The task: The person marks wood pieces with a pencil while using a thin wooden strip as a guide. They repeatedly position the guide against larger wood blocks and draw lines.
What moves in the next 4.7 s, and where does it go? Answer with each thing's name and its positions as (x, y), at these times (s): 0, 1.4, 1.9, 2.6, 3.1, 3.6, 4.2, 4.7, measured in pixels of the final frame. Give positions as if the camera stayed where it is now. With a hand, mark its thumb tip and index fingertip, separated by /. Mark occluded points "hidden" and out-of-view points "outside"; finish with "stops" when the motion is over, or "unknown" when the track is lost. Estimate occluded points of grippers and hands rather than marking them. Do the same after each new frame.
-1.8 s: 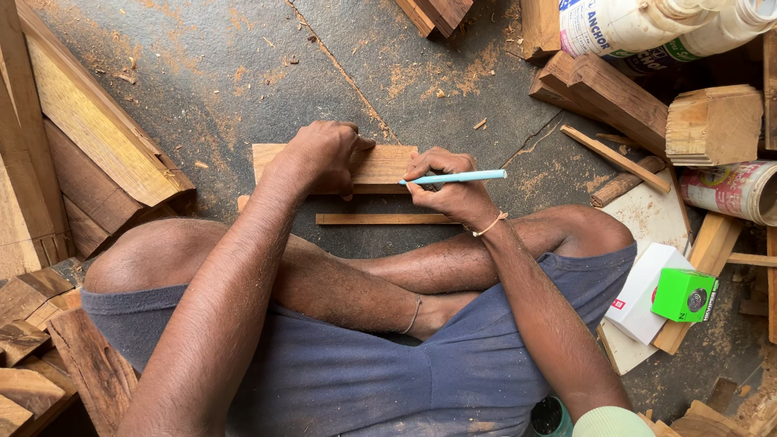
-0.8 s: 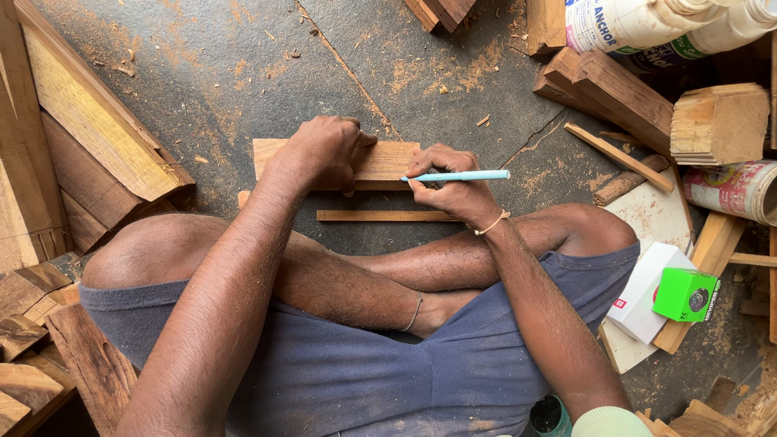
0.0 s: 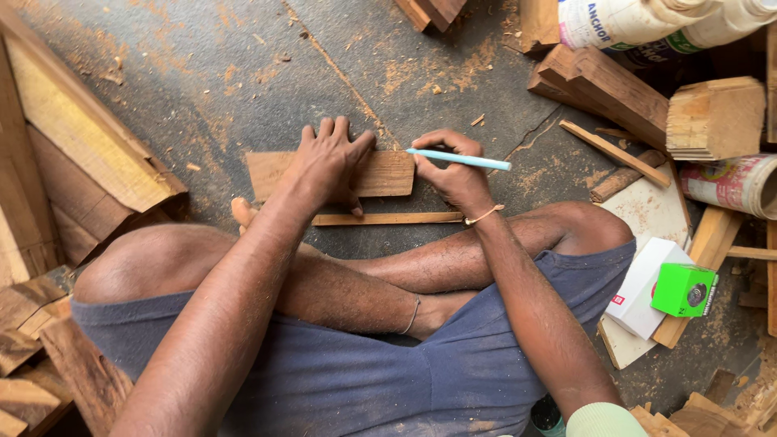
light blue pen: (459, 158) (459, 170) (458, 170) (457, 170) (460, 167) (471, 162) (436, 160) (434, 151)
light brown wood block: (330, 175) (337, 154) (336, 154) (337, 153) (337, 152) (365, 146) (427, 161) (425, 169)
left hand: (353, 214)/(366, 144) (356, 156)/(372, 124) (357, 175)/(374, 122) (358, 184)/(374, 123) (359, 190)/(376, 117) (293, 140)/(308, 118) (358, 162)/(370, 138) (358, 190)/(369, 135)
right hand: (415, 155)/(416, 146) (416, 150)/(421, 149) (416, 149)/(420, 148) (416, 149)/(421, 149) (418, 146)/(423, 144) (425, 142)/(429, 136) (391, 175)/(392, 169) (391, 179)/(391, 173)

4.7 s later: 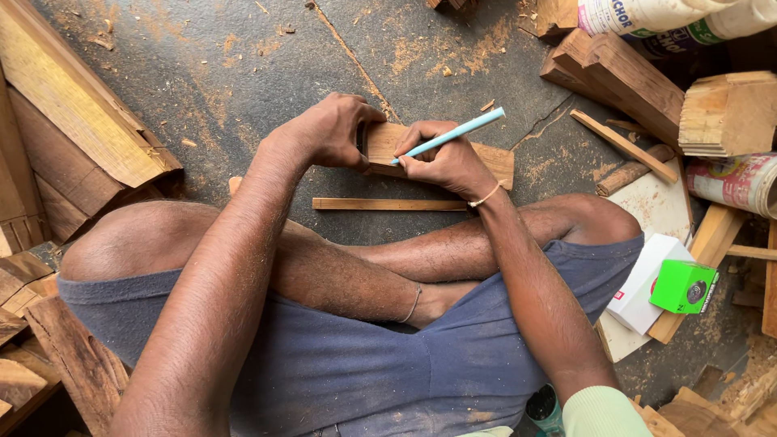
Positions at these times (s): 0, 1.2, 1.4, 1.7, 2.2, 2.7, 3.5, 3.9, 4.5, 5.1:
light blue pen: (449, 136) (447, 139) (446, 140) (453, 138) (465, 140) (447, 161) (445, 158) (445, 157) (465, 147) (430, 197)
light brown wood block: (437, 154) (438, 155) (438, 155) (438, 156) (438, 163) (441, 162) (439, 161) (439, 161) (385, 139) (320, 108)
thin wooden guide strip: (390, 204) (390, 204) (390, 204) (390, 204) (390, 204) (390, 204) (390, 204) (390, 204) (390, 204) (403, 181)
left hand: (366, 174)/(380, 115) (363, 174)/(377, 115) (361, 174)/(376, 117) (365, 174)/(376, 119) (356, 157)/(377, 122) (358, 157)/(378, 114) (359, 157)/(379, 115) (356, 159)/(378, 115) (328, 126)/(338, 98) (341, 141)/(321, 83)
right hand: (402, 164)/(403, 157) (399, 165)/(399, 159) (398, 166)/(400, 160) (401, 160)/(402, 155) (413, 131)/(415, 124) (401, 132)/(411, 132) (402, 130)/(410, 130) (402, 129)/(410, 130) (426, 119)/(417, 116) (415, 194)/(414, 183)

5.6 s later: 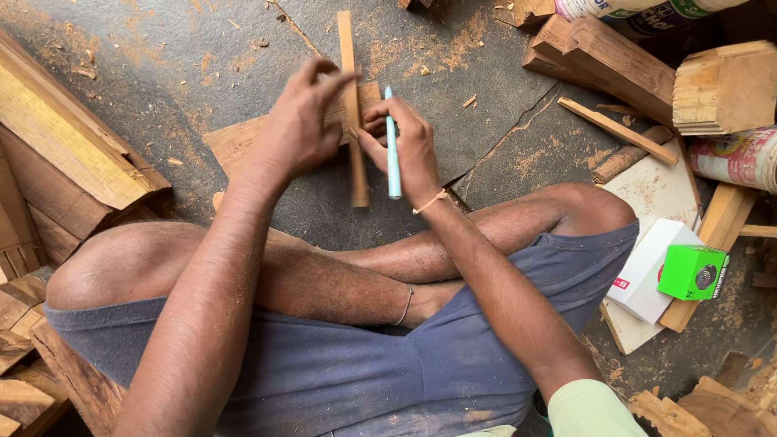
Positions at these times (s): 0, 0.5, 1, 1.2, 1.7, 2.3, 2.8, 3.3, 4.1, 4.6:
light blue pen: (392, 143) (434, 118) (400, 110) (398, 111) (394, 115) (392, 113) (389, 117) (397, 105) (387, 107) (434, 111)
left hand: (332, 119)/(350, 72) (346, 163)/(346, 76) (348, 166)/(344, 68) (348, 164)/(343, 67) (355, 164)/(342, 68) stops
right hand: (358, 128)/(370, 119) (408, 91)/(400, 80) (370, 100)/(367, 91) (369, 99)/(366, 89) (365, 98)/(365, 93) (363, 98)/(363, 94) (365, 106)/(364, 104) (372, 96)/(370, 85) (367, 95)/(364, 81) (403, 109)/(396, 88)

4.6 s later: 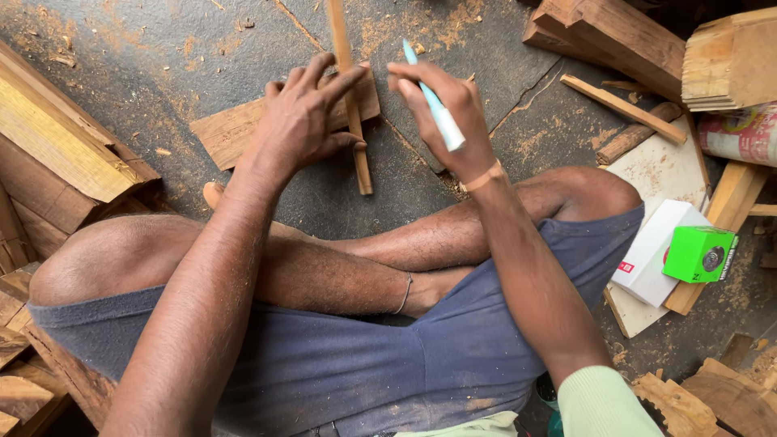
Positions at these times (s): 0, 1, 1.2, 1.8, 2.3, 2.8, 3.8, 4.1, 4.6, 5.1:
light blue pen: (432, 96) (419, 95) (394, 104) (416, 106) (383, 112) (378, 114) (377, 110) (376, 110) (380, 129) (377, 96)
light brown wood block: (287, 117) (411, 109) (410, 106) (413, 100) stops
thin wooden guide strip: (348, 92) (310, 102) (309, 102) (344, 100) (329, 98) (331, 104) (334, 101) (334, 100) (332, 100) (331, 94)
left hand: (357, 149)/(357, 63) (326, 137)/(303, 63) (314, 125)/(297, 53) (339, 123)/(316, 44) (341, 151)/(320, 54) (340, 152)/(323, 52) (346, 151)/(326, 50) (346, 151)/(327, 49) (344, 151)/(324, 53) (341, 143)/(327, 47)
right hand: (400, 94)/(393, 72) (386, 144)/(400, 74) (384, 140)/(372, 82) (403, 89)/(376, 77) (359, 102)/(352, 88) (356, 105)/(349, 87) (355, 102)/(349, 86) (356, 100)/(350, 84) (361, 127)/(352, 116) (356, 85)/(350, 66)

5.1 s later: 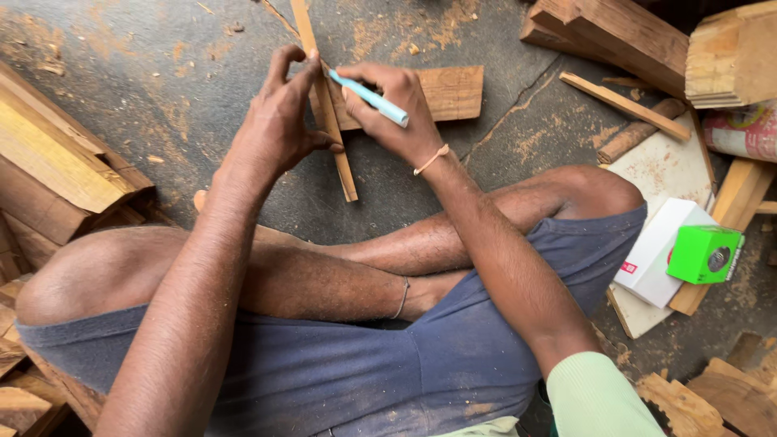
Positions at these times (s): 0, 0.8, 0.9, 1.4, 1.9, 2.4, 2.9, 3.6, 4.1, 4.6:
light blue pen: (368, 97) (396, 205) (409, 183) (431, 56) outside (243, 130) (358, 129) (396, 127) (539, 80) (413, 104)
light brown wood block: (399, 97) (399, 97) (399, 97) (382, 70) outside outside stops
thin wooden guide strip: (324, 97) (314, 47) (282, 41) (268, 95) (284, 103) (273, 77) (361, 107) (381, 110) (489, 40) (360, 100)
reddish dark-grained wood block: (63, 388) (63, 388) (63, 388) (63, 388) (63, 388) (63, 388) (63, 388) outside (297, 155) (308, 109)
left hand: (335, 145)/(317, 50) (301, 93)/(295, 35) (274, 86)/(270, 29) (262, 80)/(215, 12) outside outside outside outside (330, 180)/(314, 76) (356, 122)/(342, 35)
right hand: (346, 87)/(339, 68) (377, 205)/(383, 196) (383, 182)/(391, 175) (415, 103)/(415, 49) outside (246, 173)/(223, 123) (362, 152)/(340, 131) (393, 159)/(374, 135) (505, 112)/(516, 79) (384, 138)/(390, 103)

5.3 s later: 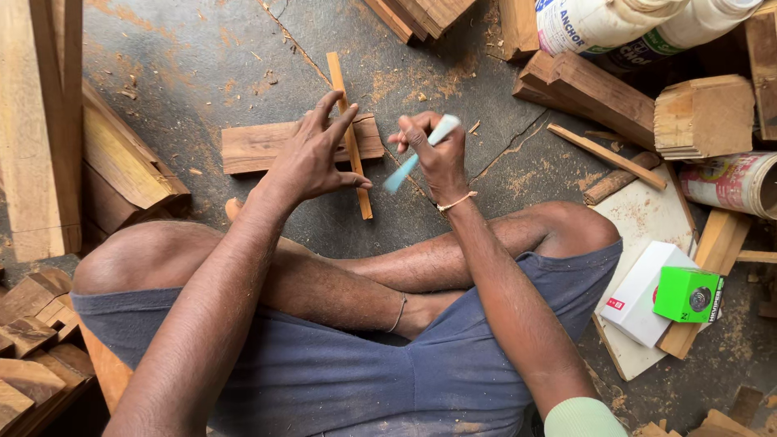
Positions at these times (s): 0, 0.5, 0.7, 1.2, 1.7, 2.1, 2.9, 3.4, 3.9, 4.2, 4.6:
light blue pen: (420, 153) (439, 122) (453, 138) (432, 138) (425, 139) (426, 144) (424, 144) (425, 145) (429, 147) (434, 145) (426, 163)
thin wooden guide strip: (350, 136) (319, 181) (328, 168) (331, 190) (325, 194) (328, 197) (334, 196) (334, 198) (331, 180) stops
reddish dark-grained wood block: (302, 144) (303, 147) (303, 146) (301, 155) (299, 155) (299, 155) (299, 156) (300, 157) (302, 161) stops
left hand: (365, 191)/(353, 106) (339, 171)/(332, 115) (337, 173)/(332, 140) (348, 186)/(346, 148) (352, 181)/(351, 147) (351, 185)/(351, 146) (349, 182)/(350, 150) (351, 183)/(350, 151) (346, 186)/(346, 151) (337, 181)/(349, 146) (340, 165)/(350, 147)
right hand: (413, 119)/(401, 135) (454, 110)/(432, 122) (427, 121)/(429, 116) (386, 166)/(381, 157) (382, 171)/(387, 161) (381, 172)/(388, 165) (377, 169)/(384, 165) (377, 169)/(385, 165) (383, 170)/(389, 165) (384, 153)/(387, 146) (378, 158)/(387, 156)

